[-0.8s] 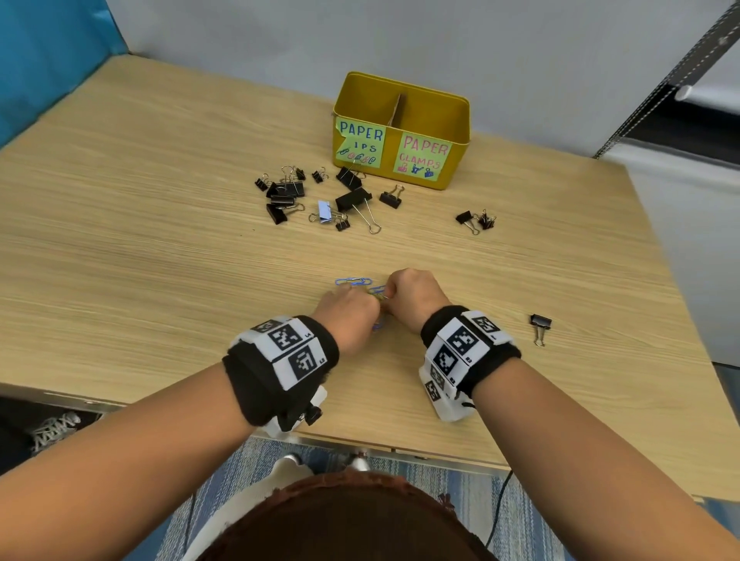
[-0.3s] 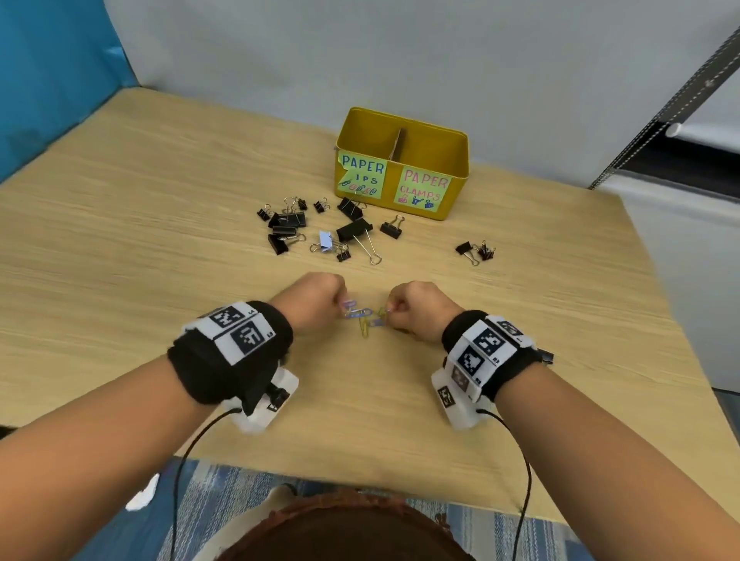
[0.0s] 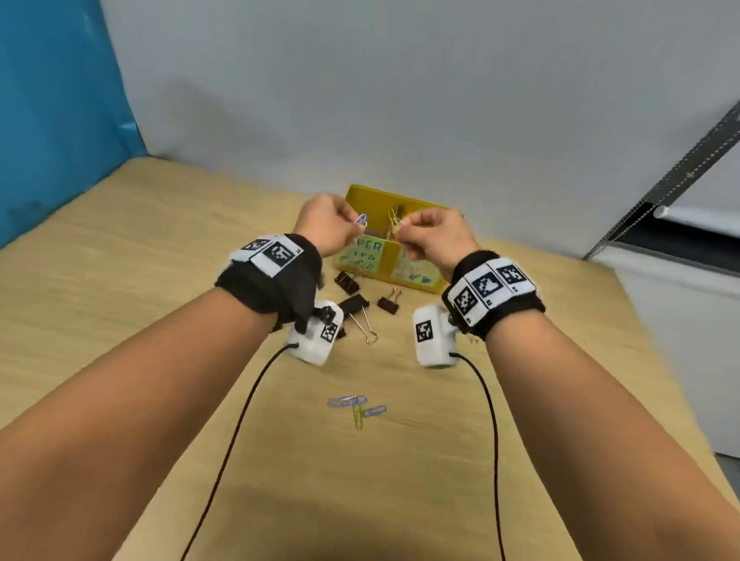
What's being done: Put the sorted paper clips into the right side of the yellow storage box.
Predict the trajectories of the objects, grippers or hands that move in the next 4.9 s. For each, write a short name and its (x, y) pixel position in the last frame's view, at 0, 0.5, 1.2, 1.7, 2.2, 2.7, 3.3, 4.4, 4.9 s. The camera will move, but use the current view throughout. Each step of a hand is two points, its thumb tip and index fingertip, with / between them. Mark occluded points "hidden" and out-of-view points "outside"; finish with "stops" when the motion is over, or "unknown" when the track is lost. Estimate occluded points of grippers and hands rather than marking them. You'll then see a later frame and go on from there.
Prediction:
large blue paper clip: (347, 401) (347, 401) (354, 399) (344, 391) (336, 363) (364, 205) hidden hidden hidden
small blue paper clip: (375, 411) (375, 411) (370, 411) (357, 415) (358, 418) (392, 199) hidden hidden hidden
bunch of black binder clips: (280, 303) (280, 303) (280, 303) (280, 303) (280, 303) (285, 300) (290, 297) (358, 236) hidden
left hand: (363, 233)/(361, 229) (369, 215)/(363, 211) (347, 399)/(353, 389) (341, 399)/(343, 384) (331, 362)/(330, 355) (357, 204)/(361, 200) (288, 336)/(289, 274) (349, 249)/(356, 242) (419, 229)/(426, 208)
right hand: (394, 236)/(399, 235) (388, 199)/(380, 192) (372, 413)/(373, 404) (354, 424)/(363, 406) (364, 412)/(362, 409) (397, 201)/(387, 196) (315, 290)/(288, 263) (375, 238)/(373, 232) (458, 229)/(446, 218)

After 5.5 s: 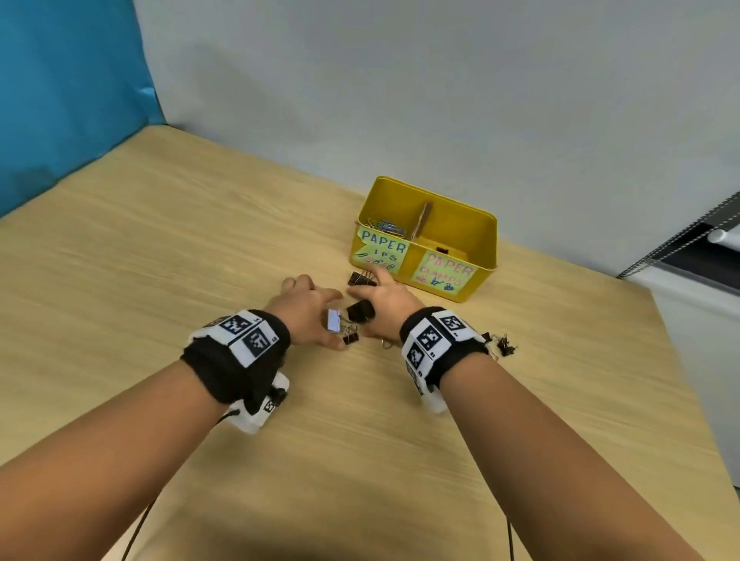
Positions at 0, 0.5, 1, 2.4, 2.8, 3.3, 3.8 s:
light blue binder clip: (334, 320) (327, 317) (374, 264) hidden hidden hidden hidden
large black binder clip: (361, 311) (386, 296) (462, 231) hidden hidden hidden hidden
small black binder clip: (350, 337) (350, 337) (350, 337) (390, 281) hidden hidden hidden
medium black binder clip: (362, 280) (377, 294) (395, 311) (457, 263) hidden hidden hidden
medium black binder clip: (403, 313) (403, 313) (403, 313) (454, 266) hidden hidden hidden
pair of small black binder clips: (498, 344) (498, 344) (498, 344) (498, 344) (498, 344) (485, 350) (472, 356)
black binder clip with long handles: (563, 489) (563, 489) (563, 489) (563, 489) (563, 489) (548, 482) (516, 410)
left hand: (345, 347)/(339, 293) (323, 323)/(329, 305) (382, 278)/(386, 255) (391, 289)/(400, 283) (494, 247)/(496, 202) (492, 360)/(508, 354) (469, 357)/(471, 351)
right hand: (364, 334)/(347, 290) (378, 307)/(376, 281) (444, 228)/(462, 208) (436, 272)/(435, 253) (489, 267)/(494, 235) (556, 509)/(548, 476) (518, 421)/(513, 412)

